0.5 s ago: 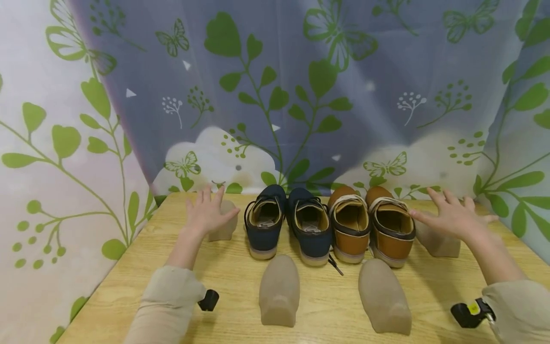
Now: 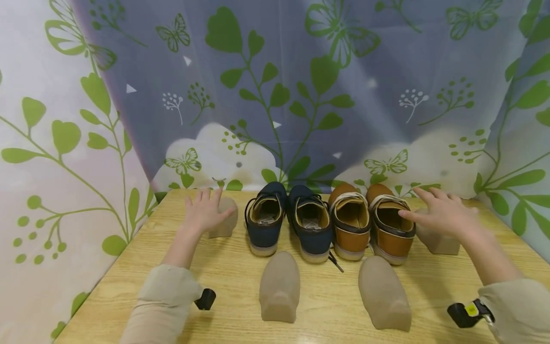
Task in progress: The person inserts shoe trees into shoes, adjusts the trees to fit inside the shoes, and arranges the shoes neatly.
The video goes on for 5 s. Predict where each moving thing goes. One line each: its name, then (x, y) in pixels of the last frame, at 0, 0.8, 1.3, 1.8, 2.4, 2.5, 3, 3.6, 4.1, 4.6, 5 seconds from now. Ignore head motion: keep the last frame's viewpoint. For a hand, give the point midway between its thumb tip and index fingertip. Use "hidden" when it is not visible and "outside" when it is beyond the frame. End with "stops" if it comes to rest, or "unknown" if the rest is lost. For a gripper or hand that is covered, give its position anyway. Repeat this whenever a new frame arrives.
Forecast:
left hand: (230, 196) (224, 200) (224, 205) (225, 207) (228, 212) (228, 213) (227, 214) (226, 218) (226, 218) (225, 218) (220, 216)
right hand: (401, 197) (362, 202) (334, 206) (313, 209) (295, 215) (293, 216) (282, 222) (272, 226) (271, 228) stops

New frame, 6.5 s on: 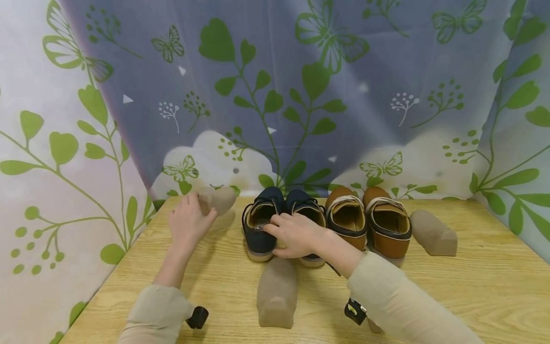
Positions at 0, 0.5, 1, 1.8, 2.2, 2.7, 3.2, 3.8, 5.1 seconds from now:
beige shoe tree: (217, 203) (221, 197) (226, 194) (232, 197) (235, 200) (240, 202) (244, 205) (249, 208) (251, 210)
left hand: (210, 201) (216, 193) (223, 192) (229, 192) (231, 195) (236, 196) (240, 199) (244, 203) (247, 204)

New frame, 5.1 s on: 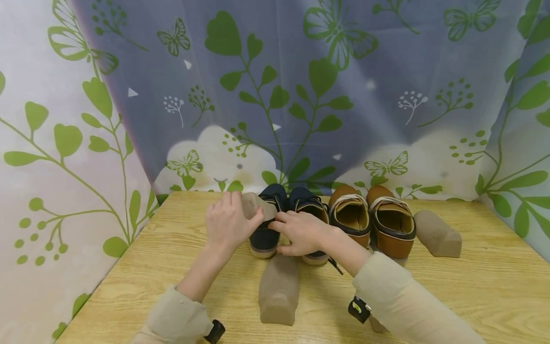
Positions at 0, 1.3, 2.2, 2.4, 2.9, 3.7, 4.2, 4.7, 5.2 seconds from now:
beige shoe tree: (255, 206) (258, 209) (260, 210) (259, 210) (260, 210) (260, 210) (262, 211) stops
left hand: (251, 201) (254, 204) (256, 207) (256, 207) (256, 207) (256, 207) (257, 207) (260, 208) (263, 209)

